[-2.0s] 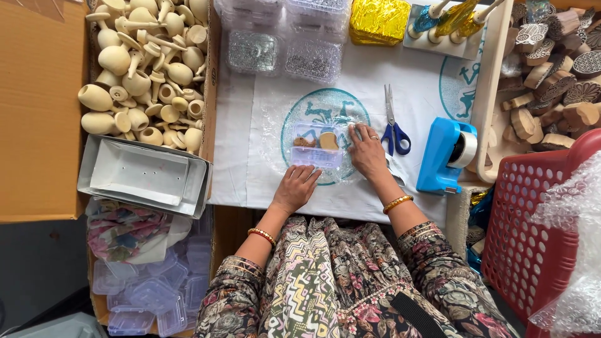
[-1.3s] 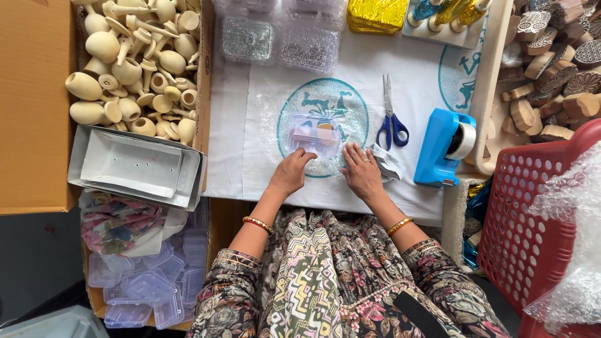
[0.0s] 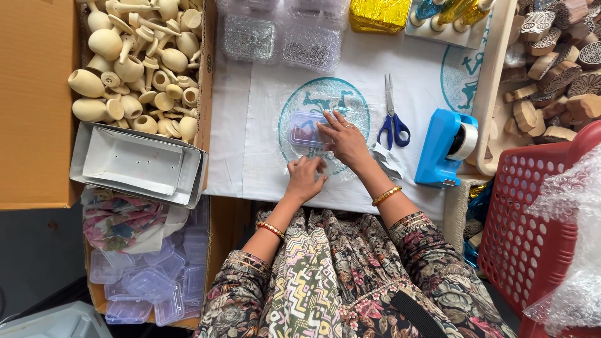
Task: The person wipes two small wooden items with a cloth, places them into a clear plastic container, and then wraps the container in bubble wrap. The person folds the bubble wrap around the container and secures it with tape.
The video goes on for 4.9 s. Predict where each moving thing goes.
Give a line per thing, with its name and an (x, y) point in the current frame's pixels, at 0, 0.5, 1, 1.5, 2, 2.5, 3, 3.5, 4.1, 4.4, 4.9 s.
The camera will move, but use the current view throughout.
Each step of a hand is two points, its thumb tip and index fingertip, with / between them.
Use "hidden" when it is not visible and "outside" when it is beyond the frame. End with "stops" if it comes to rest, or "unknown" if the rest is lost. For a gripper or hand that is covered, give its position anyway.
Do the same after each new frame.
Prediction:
bubble wrap sheet: (319, 132) (321, 127) (320, 118) (322, 115) (316, 114) (313, 120) (315, 126) (319, 127) (317, 122) stops
left hand: (328, 178)/(325, 170) (318, 172)/(324, 159) (297, 146)/(305, 135) (313, 123)/(321, 99) (322, 131)/(325, 113) (319, 133)/(326, 119) (316, 126)/(316, 123) (314, 129)/(306, 121) (297, 128)/(295, 122) (300, 127)/(303, 126) (311, 138)/(313, 134)
right hand: (326, 151)/(316, 124) (328, 155)/(326, 138) (329, 147)/(333, 141) (332, 124)/(337, 119) (329, 95)/(329, 79) (322, 90)/(327, 88) (327, 109)/(322, 96) (359, 142)/(363, 142) (347, 131)/(344, 119) (325, 136)/(327, 123) (330, 141)/(325, 131)

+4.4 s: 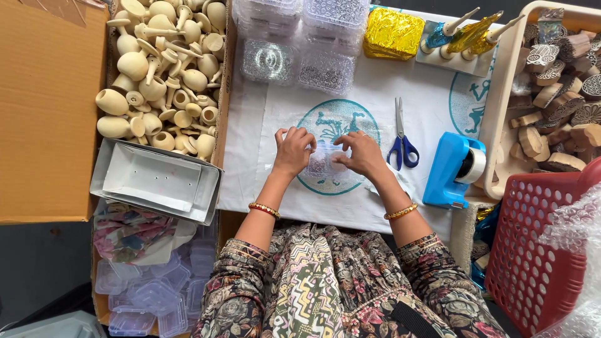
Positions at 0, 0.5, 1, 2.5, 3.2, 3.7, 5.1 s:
left hand: (310, 150)/(312, 149) (320, 160)/(322, 157) (320, 162)/(325, 157) (323, 159)/(327, 156) (328, 156)/(329, 154) (326, 149)/(330, 158) (326, 157)/(325, 162)

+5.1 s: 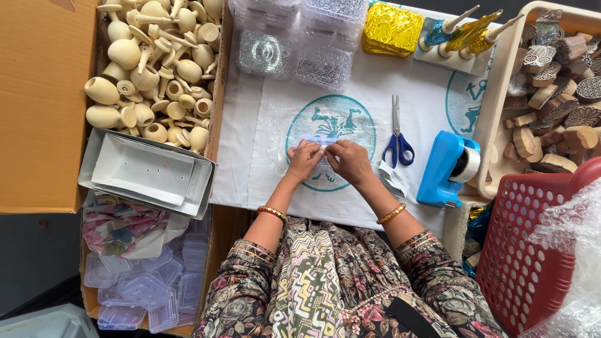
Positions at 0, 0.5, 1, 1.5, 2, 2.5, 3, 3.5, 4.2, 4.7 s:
small grey cloth: (392, 179) (392, 179) (392, 179) (392, 179) (392, 179) (392, 179) (392, 179) (386, 187) (374, 183) (374, 183)
left hand: (324, 152)/(322, 158) (323, 152)/(322, 158) (324, 156)/(323, 160) (326, 156)/(324, 152) (328, 161)/(324, 161) (330, 153)/(325, 153) (329, 153)/(331, 144) (376, 167)/(381, 155) (367, 178)/(380, 152) (298, 168)/(296, 159)
right hand: (327, 153)/(328, 151) (327, 150)/(330, 150) (357, 126)/(356, 124) (325, 148)/(328, 147) (376, 108)/(378, 109) (458, 104)/(455, 105) (414, 134)/(421, 125) (387, 165)/(388, 164) (396, 226)/(396, 210) (340, 171)/(341, 158)

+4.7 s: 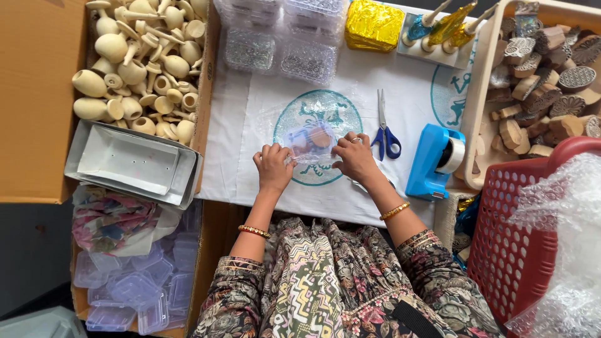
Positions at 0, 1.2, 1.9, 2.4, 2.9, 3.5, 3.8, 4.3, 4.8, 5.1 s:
clear plastic container with wooden pieces: (309, 140) (305, 138) (300, 130) (293, 127) (293, 127) (293, 127) (293, 127) (296, 133) (303, 121) (301, 125)
bubble wrap sheet: (308, 134) (307, 134) (303, 122) stops
left hand: (293, 164)/(290, 154) (274, 147)/(268, 141) (246, 139)/(255, 121) (244, 130)/(248, 122) (266, 133)/(263, 109) (261, 131)/(260, 111) (255, 115)/(253, 119) (248, 113)/(245, 110) (276, 111)/(276, 96) (278, 128)/(282, 114)
right hand: (334, 165)/(334, 152) (324, 140)/(328, 134) (324, 139)/(321, 127) (268, 136)/(269, 133) (278, 129)/(272, 118) (275, 115)/(276, 114) (281, 109)/(280, 96) (313, 144)/(315, 134) (319, 132)/(321, 126) (321, 133)/(321, 128)

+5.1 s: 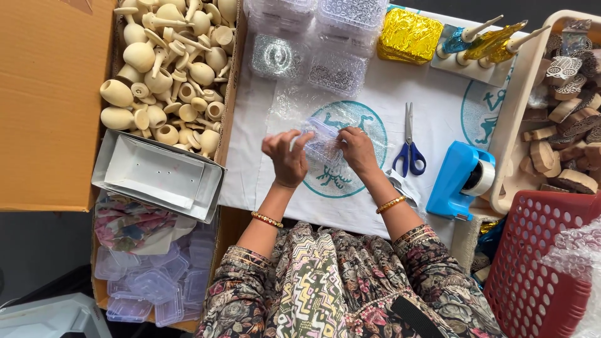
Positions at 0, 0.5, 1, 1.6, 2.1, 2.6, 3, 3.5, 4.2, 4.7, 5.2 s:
clear plastic container with wooden pieces: (320, 141) (324, 147) (324, 147) (326, 152) (323, 154) stops
bubble wrap sheet: (317, 130) (317, 135) (322, 137) (322, 143) (323, 150) stops
left hand: (297, 143)/(302, 130) (320, 145)/(331, 131) (319, 150)/(329, 136) (323, 149)/(330, 138) (324, 145)/(317, 138) (312, 146)/(318, 146) (300, 161)/(309, 152) (325, 165)/(332, 154) stops
right hand: (339, 144)/(339, 140) (341, 143)/(338, 140) (332, 129)/(334, 114) (332, 130)/(334, 131) (328, 150)/(330, 151) (330, 154)/(332, 154) (333, 160)/(330, 156) (335, 171)/(332, 160) (359, 166)/(384, 150) (369, 162)/(390, 144) (376, 165)/(376, 151)

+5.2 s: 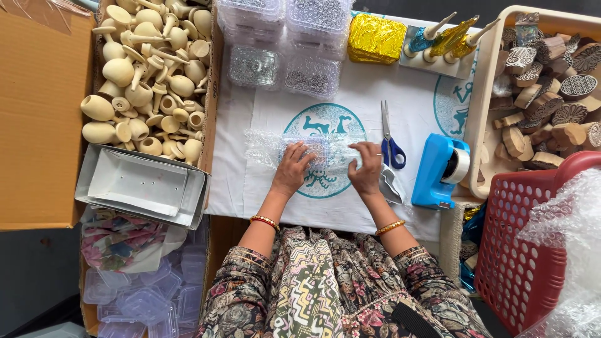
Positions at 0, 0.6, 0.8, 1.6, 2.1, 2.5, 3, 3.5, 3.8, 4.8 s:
right hand: (357, 158)/(355, 145) (345, 163)/(348, 148) (342, 158)/(346, 143) (350, 150)/(357, 132) (349, 165)/(344, 162) (351, 159)/(348, 145) (355, 153)/(358, 150) (362, 152)/(360, 153) (378, 144)/(376, 133) (310, 175)/(310, 149)

